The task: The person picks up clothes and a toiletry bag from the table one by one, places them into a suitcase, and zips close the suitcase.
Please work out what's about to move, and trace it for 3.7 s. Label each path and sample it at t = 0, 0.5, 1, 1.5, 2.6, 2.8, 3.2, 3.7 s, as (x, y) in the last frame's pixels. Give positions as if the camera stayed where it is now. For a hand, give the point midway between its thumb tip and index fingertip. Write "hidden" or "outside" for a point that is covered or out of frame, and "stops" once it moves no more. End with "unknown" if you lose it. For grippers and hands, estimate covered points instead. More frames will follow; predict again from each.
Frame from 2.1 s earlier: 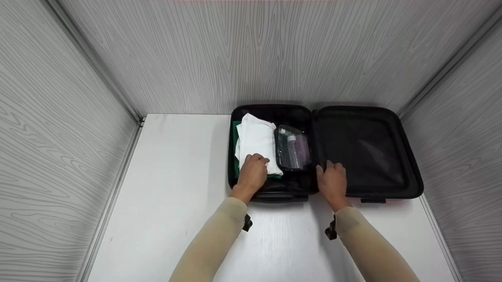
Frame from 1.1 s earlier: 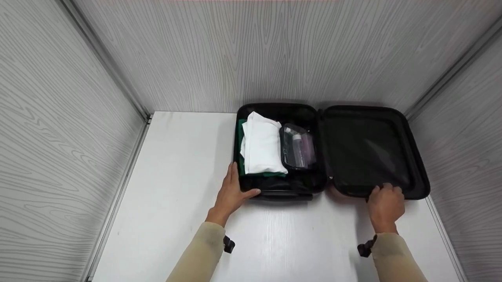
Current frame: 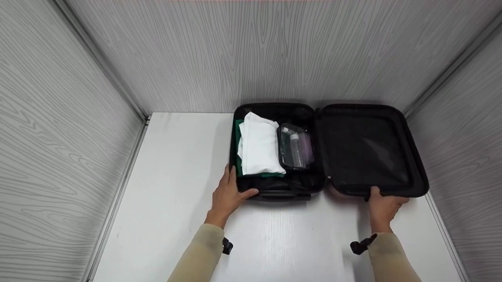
rose-gold hard-shell suitcase with black lining: (325, 150) (326, 151) (328, 149) (332, 145) (330, 137) (327, 134) (324, 132) hidden
right hand: (388, 186) (373, 184) (376, 181) (390, 176) (379, 160) (367, 157) (359, 155) unknown

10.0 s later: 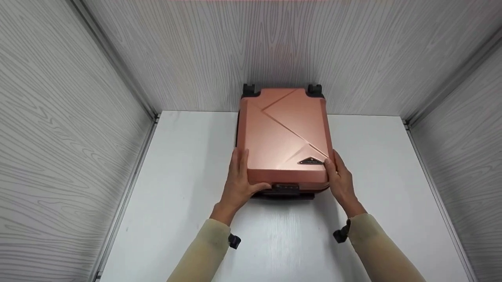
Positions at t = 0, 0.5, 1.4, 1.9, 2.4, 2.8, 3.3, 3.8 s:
right hand: (327, 150) (330, 152) (327, 170) (328, 171) (330, 173) (329, 177) (328, 182) unknown

